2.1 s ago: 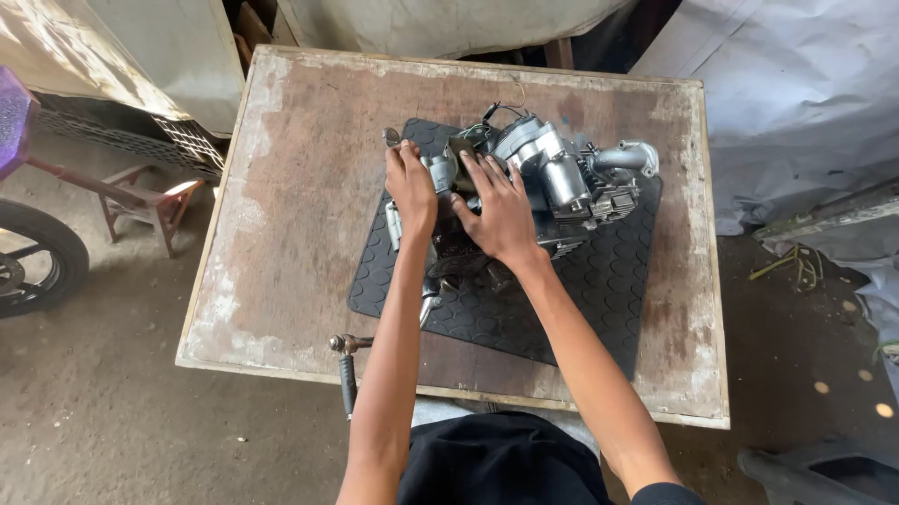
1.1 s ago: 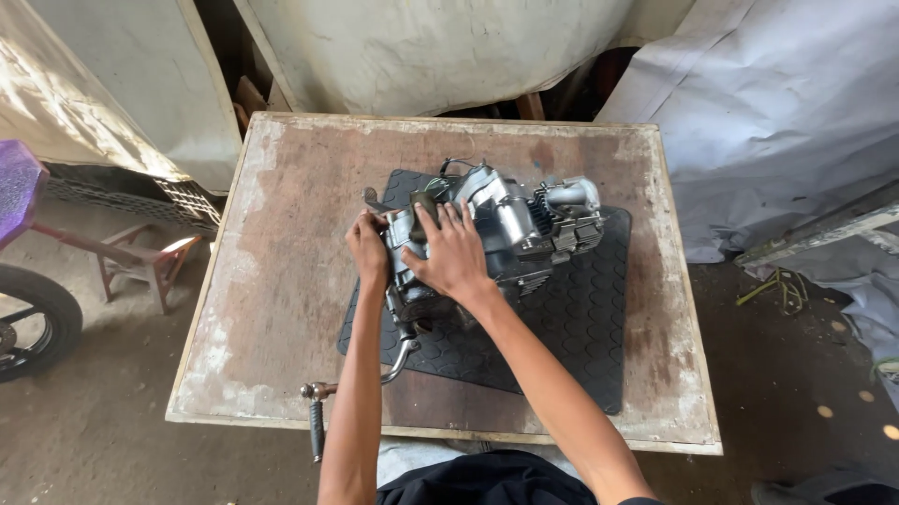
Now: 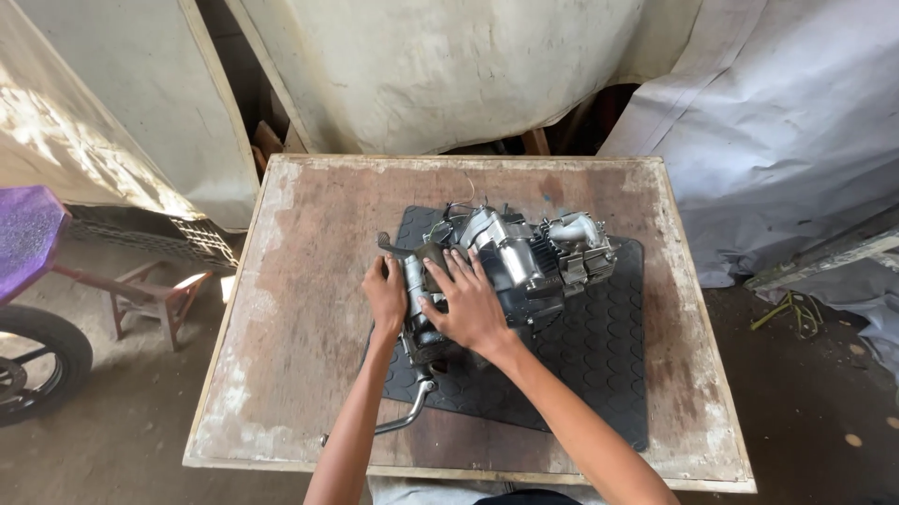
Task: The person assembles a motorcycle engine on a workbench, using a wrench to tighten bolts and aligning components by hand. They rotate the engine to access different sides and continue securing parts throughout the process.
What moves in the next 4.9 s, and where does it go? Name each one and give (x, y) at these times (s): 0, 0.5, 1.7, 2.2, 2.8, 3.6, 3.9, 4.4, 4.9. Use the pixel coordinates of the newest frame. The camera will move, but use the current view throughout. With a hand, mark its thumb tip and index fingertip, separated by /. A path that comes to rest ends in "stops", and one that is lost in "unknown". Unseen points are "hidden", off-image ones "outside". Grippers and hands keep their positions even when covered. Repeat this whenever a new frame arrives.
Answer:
dark olive scouring pad: (433, 267) (434, 265) (448, 267) (449, 261) (438, 259) (444, 276) (440, 269) (454, 285) (445, 265)
left hand: (388, 258)/(396, 269) (395, 256)/(398, 261) (415, 257)/(407, 256) (421, 306)/(415, 257) (425, 260)/(428, 262) (434, 264)/(428, 259) stops
right hand: (420, 301)/(426, 259) (432, 300)/(426, 264) (447, 293)/(441, 261) (437, 294)/(442, 252) (420, 271)/(430, 242) (423, 301)/(437, 264) (424, 292)/(435, 256) (436, 316)/(444, 279) (425, 289)/(437, 253)

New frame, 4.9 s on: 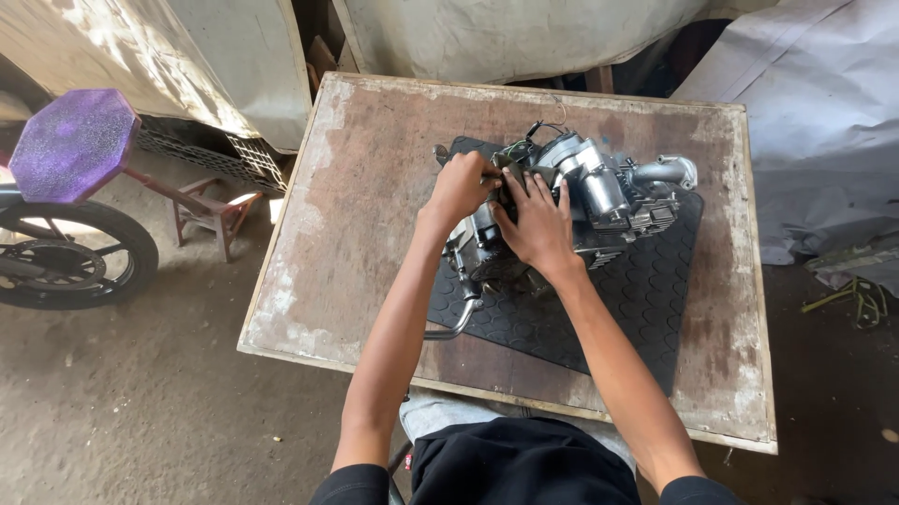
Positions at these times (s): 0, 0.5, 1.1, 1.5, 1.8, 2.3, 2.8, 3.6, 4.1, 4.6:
dark olive scouring pad: (514, 184) (516, 195) (506, 183) (509, 182) (522, 200) (512, 186) (514, 184) (507, 182) (523, 194) (515, 185)
left hand: (494, 184)/(494, 177) (497, 182)/(497, 174) (487, 183)/(489, 173) (491, 189)/(493, 176) (499, 193)/(495, 189) (488, 178)/(480, 143) (491, 182)/(481, 144) (496, 191)/(482, 170) (498, 204)/(476, 167) (484, 228)/(478, 172)
right hand: (492, 205)/(506, 172) (499, 218)/(510, 185) (490, 203)/(500, 175) (497, 203)/(503, 175) (515, 207)/(514, 185) (512, 186)/(502, 171) (513, 198)/(503, 174) (487, 201)/(497, 167) (491, 227)/(509, 179) (480, 234)/(506, 165)

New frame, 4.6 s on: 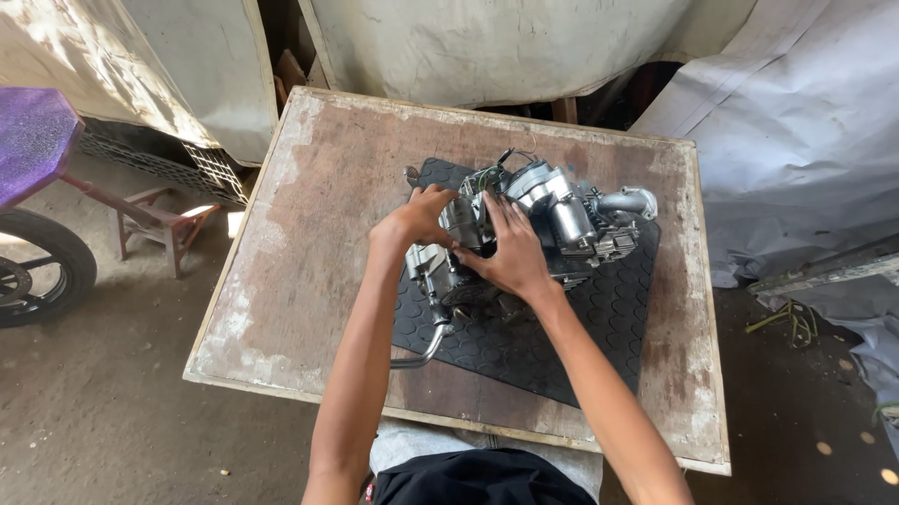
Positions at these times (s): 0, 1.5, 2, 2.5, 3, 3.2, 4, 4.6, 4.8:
dark olive scouring pad: (492, 210) (510, 237) (498, 213) (496, 200) (503, 208) (508, 215) (485, 194) (483, 216) (484, 209)
left hand: (459, 250)/(454, 195) (454, 224)/(461, 177) (451, 213)/(455, 190) (455, 209)/(453, 190) (447, 205)/(442, 193) (442, 204)/(440, 191) (446, 203)/(445, 192) (438, 217)/(441, 195) (434, 219)/(439, 201)
right hand: (457, 258)/(484, 191) (484, 264)/(502, 217) (474, 234)/(490, 196) (470, 221)/(491, 178) (477, 230)/(500, 187) (481, 242)/(503, 196) (461, 219)/(486, 173) (458, 238)/(479, 195) (457, 233)/(474, 188)

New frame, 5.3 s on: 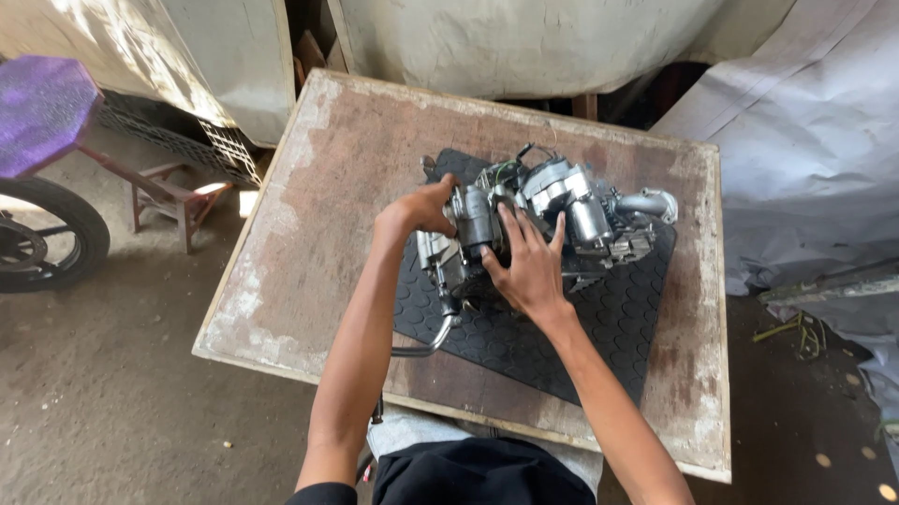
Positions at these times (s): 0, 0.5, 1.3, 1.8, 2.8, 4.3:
dark olive scouring pad: (508, 217) (506, 202) (503, 201) (507, 210) (500, 206) (484, 211)
left hand: (454, 235)/(454, 185) (448, 237)/(451, 189) (450, 240)/(449, 202) (446, 238)/(453, 188) (443, 240)/(451, 181) (424, 253)/(428, 211)
right hand: (484, 248)/(501, 205) (476, 227)/(492, 186) (476, 220)/(490, 186) (482, 236)/(494, 198) (484, 218)/(488, 187) (481, 229)/(473, 192)

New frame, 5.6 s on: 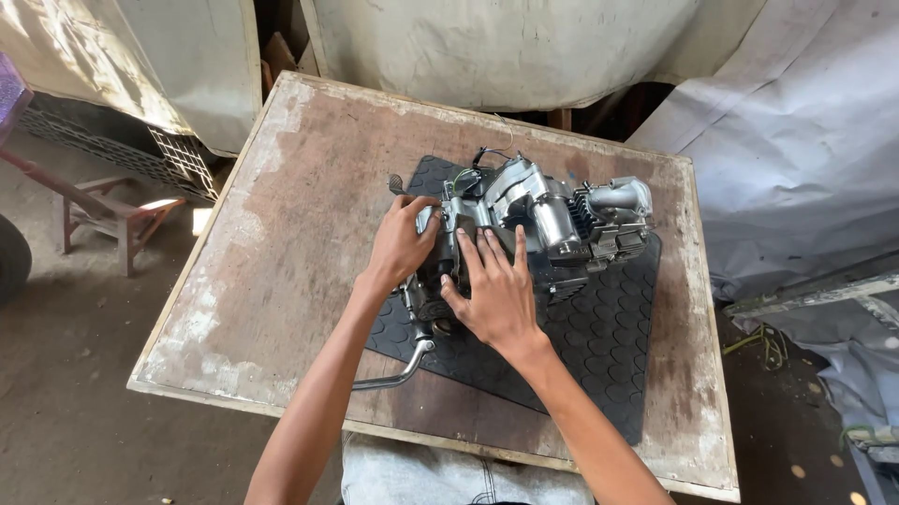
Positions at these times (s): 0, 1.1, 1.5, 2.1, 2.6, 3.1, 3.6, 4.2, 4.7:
silver and black motorcycle engine: (517, 243) (520, 243) (520, 243) (537, 246) (535, 243) (545, 241) stops
dark olive scouring pad: (466, 234) (462, 222) (467, 222) (502, 218) (504, 226) (510, 220) (528, 220) (500, 217) (501, 226)
left hand: (434, 217)/(440, 205) (440, 220)/(440, 209) (442, 218)/(443, 208) (479, 210)/(476, 199) (470, 194)/(468, 188) (463, 212)/(465, 202) (514, 148)/(524, 145) (470, 197)/(469, 175) (476, 183)/(474, 184)
right hand: (445, 280)/(459, 232) (451, 246)/(449, 202) (458, 247)/(454, 209) (497, 241)/(492, 204) (492, 238)/(491, 208) (500, 226)/(493, 199) (526, 212)/(507, 199) (480, 234)/(488, 202) (485, 239)/(491, 207)

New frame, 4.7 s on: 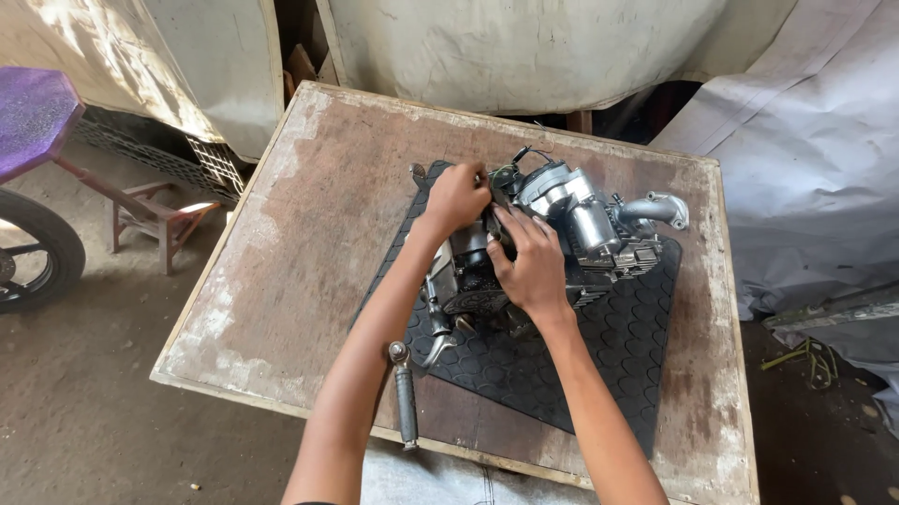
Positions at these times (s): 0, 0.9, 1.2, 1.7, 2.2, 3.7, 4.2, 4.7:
left hand: (483, 185)/(481, 186) (458, 188)/(478, 195) (457, 187)/(479, 192) (457, 190)/(483, 183) (483, 179)/(486, 185) (502, 171)/(500, 170) (506, 181)/(517, 147) (508, 153)/(506, 146)
right hand: (485, 240)/(494, 209) (478, 236)/(506, 206) (475, 246)/(497, 202) (476, 239)/(501, 192) (488, 240)/(503, 197) (489, 238)/(507, 205) stops

